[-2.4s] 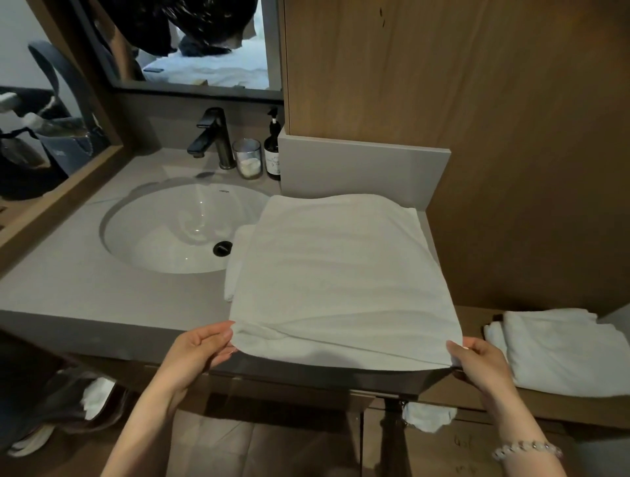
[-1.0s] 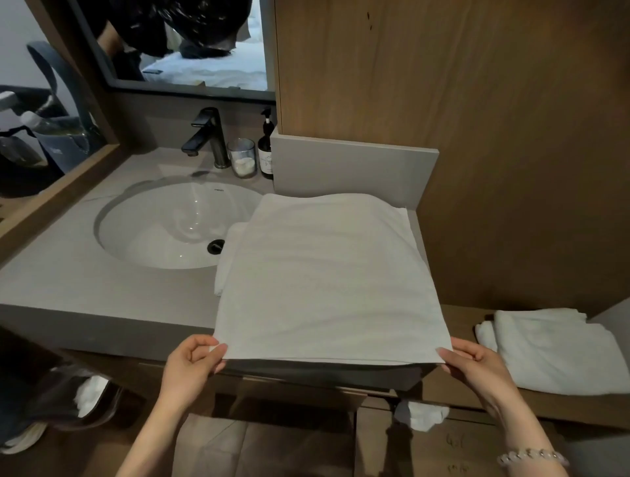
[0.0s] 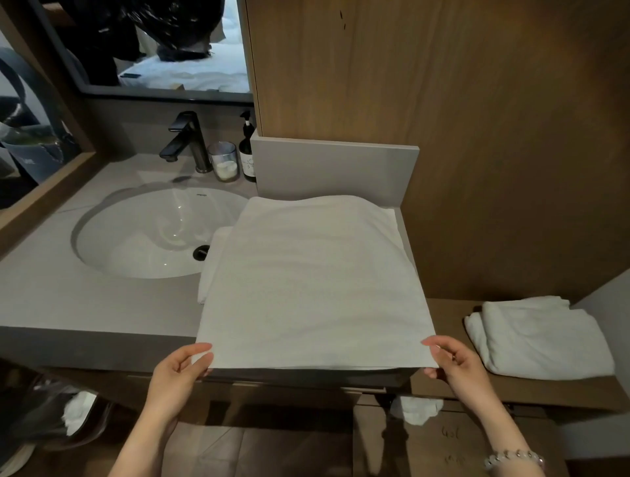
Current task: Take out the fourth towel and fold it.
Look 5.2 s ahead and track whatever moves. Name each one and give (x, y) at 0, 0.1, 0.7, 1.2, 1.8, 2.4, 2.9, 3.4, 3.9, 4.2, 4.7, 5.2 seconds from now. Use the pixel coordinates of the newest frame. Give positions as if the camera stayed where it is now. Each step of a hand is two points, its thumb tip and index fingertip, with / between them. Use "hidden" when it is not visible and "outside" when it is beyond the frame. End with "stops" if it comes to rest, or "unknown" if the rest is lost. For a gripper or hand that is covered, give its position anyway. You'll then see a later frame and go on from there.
white hand towel: (317, 281) (315, 282) (316, 282) (319, 283) (316, 283) (317, 282) (317, 283) (318, 279) (319, 258) (317, 253) (313, 246) (317, 249)
left hand: (212, 357)/(214, 346) (209, 356)/(211, 344) (197, 347)/(203, 336) (205, 353)/(209, 341) (220, 365)/(220, 345) (212, 352)/(219, 346) (221, 357)/(220, 339) (213, 353)/(211, 327) (200, 279)/(207, 282) (210, 249)/(210, 261) (234, 219)/(224, 235) (237, 235)/(230, 248)
right hand: (429, 350)/(420, 347) (428, 352)/(416, 343) (409, 363)/(422, 358) (429, 358)/(437, 351) (410, 312)/(421, 312) (419, 287)/(422, 296) (420, 348)/(427, 341) (417, 349)/(415, 333) (428, 275)/(423, 282) (417, 246)/(415, 254) (401, 230)/(400, 239) (396, 243)/(399, 254)

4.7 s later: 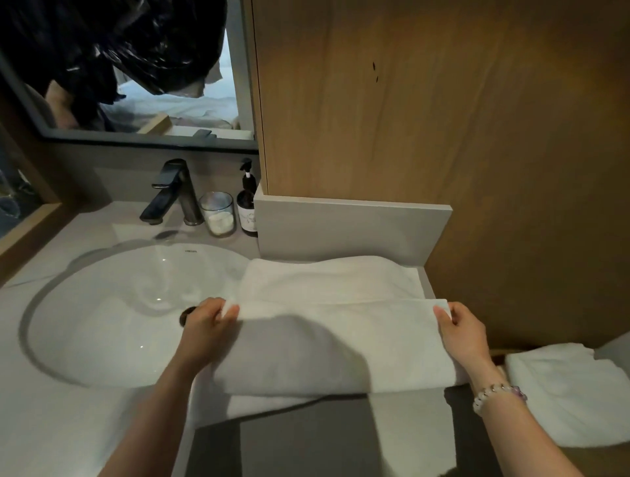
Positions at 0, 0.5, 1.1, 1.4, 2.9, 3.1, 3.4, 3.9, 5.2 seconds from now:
white hand towel: (335, 332) (337, 331) (347, 329) (351, 326) (351, 329) (352, 329) (351, 330) (348, 325) (348, 321)
left hand: (236, 302)/(223, 325) (237, 314)/(230, 334) (239, 307)/(235, 315) (261, 306)/(243, 305) (277, 309)/(265, 313) (269, 307)/(265, 316) (264, 305)/(262, 317) (260, 300)/(257, 314) (247, 275)/(250, 279)
right hand: (437, 306)/(435, 315) (431, 320)/(435, 333) (286, 328)/(289, 298) (319, 322)/(317, 325) (416, 322)/(416, 320) (423, 324)/(418, 319) (417, 317)/(422, 321) (420, 302)/(425, 312) (414, 271)/(413, 274)

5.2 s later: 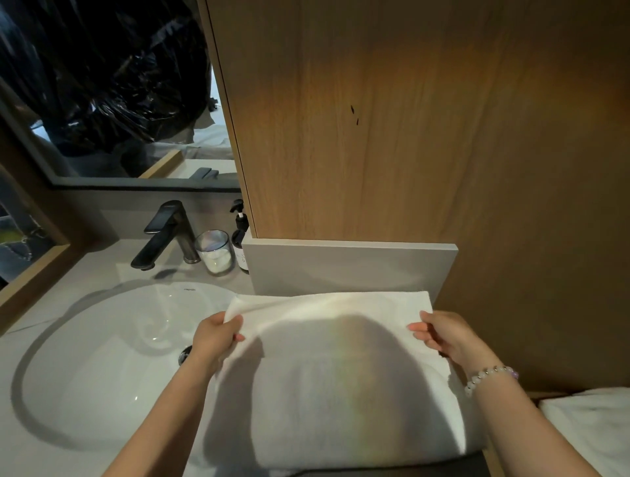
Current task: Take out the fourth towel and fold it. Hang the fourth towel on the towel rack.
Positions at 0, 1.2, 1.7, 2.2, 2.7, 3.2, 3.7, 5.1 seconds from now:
white hand towel: (345, 376) (336, 405) (339, 413) (340, 419) (330, 420) (330, 421) (337, 415) outside
left hand: (237, 322)/(238, 329) (220, 371)/(227, 388) (226, 417)/(232, 387) (231, 385)/(215, 350) (295, 418)/(279, 356) (257, 396)/(214, 369) (217, 378)/(205, 351) outside
right hand: (420, 316)/(419, 319) (436, 377)/(436, 365) (452, 410)/(436, 363) (430, 402)/(444, 339) (342, 393)/(353, 363) (386, 395)/(421, 358) (260, 366)/(270, 346) outside

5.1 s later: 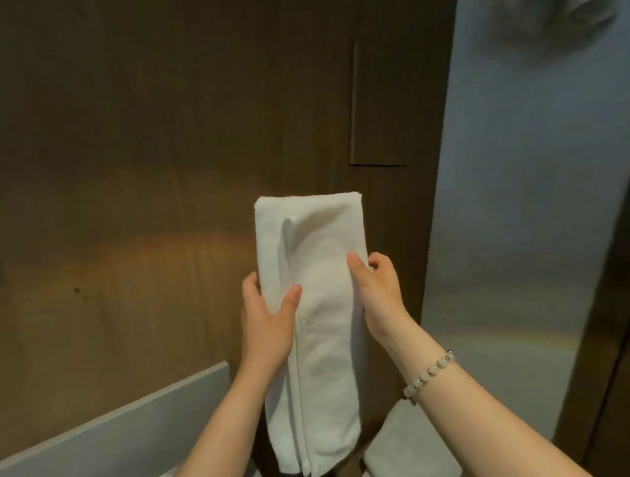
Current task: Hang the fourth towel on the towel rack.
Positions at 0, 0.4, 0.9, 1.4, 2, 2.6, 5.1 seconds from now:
white hand towel: (315, 334) (443, 248) (499, 116) outside outside outside outside
left hand: (295, 284)/(270, 267) (436, 242)/(394, 225) (488, 86)/(431, 93) outside outside outside outside
right hand: (350, 250)/(357, 254) (460, 227)/(473, 238) (524, 131)/(537, 92) outside outside outside outside

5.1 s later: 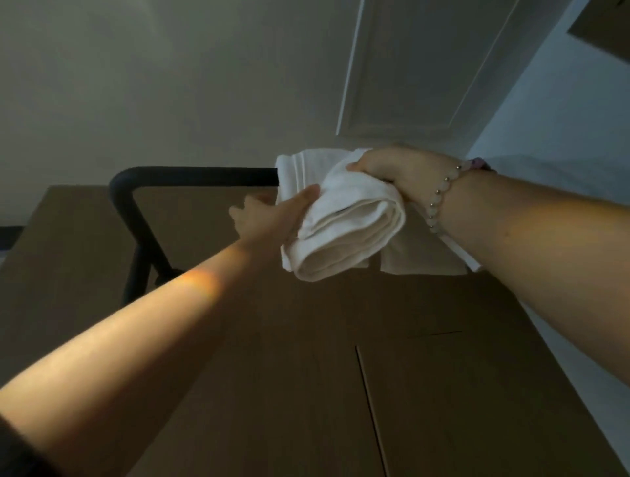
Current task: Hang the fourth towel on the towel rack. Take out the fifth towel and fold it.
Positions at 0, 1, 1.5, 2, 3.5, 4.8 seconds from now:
white hand towel: (335, 211) (341, 218) (351, 212) (355, 213) hidden hidden
left hand: (315, 184)/(268, 195) (332, 206)/(313, 211) (358, 200)/(351, 221) (367, 215)/(356, 231) outside unknown
right hand: (349, 169)/(351, 177) (368, 192)/(355, 217) (366, 198)/(351, 219) (388, 220)/(381, 226) outside unknown

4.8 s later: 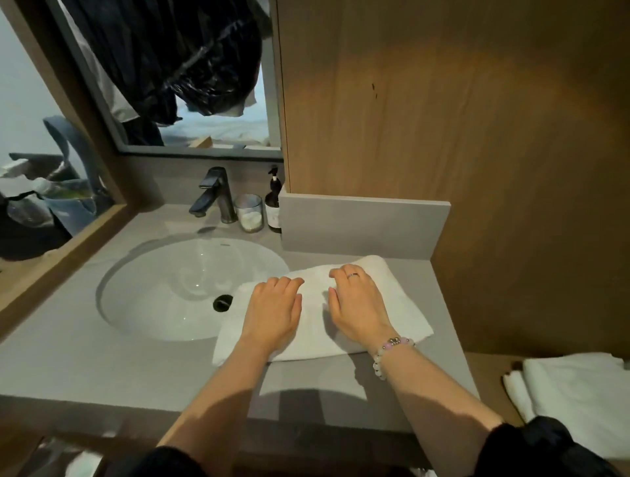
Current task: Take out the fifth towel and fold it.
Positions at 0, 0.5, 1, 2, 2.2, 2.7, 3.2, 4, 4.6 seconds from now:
white hand towel with label: (317, 313) (317, 313) (317, 313) (337, 295) (335, 288) (331, 278) (329, 262) (301, 255) (308, 248)
left hand: (297, 294)/(297, 288) (290, 294)/(290, 289) (306, 275)/(303, 273) (342, 243)/(340, 240) (358, 235)/(361, 247) (332, 227)/(333, 234) (320, 210)/(322, 224) (217, 187)/(233, 192) (320, 219)/(310, 224)
right hand: (331, 285)/(331, 275) (320, 280)/(321, 275) (358, 274)/(357, 269) (370, 247)/(373, 249) (356, 244)/(363, 242) (347, 250)/(364, 229) (325, 231)/(334, 233) (343, 228)/(369, 234) (312, 198)/(320, 210)

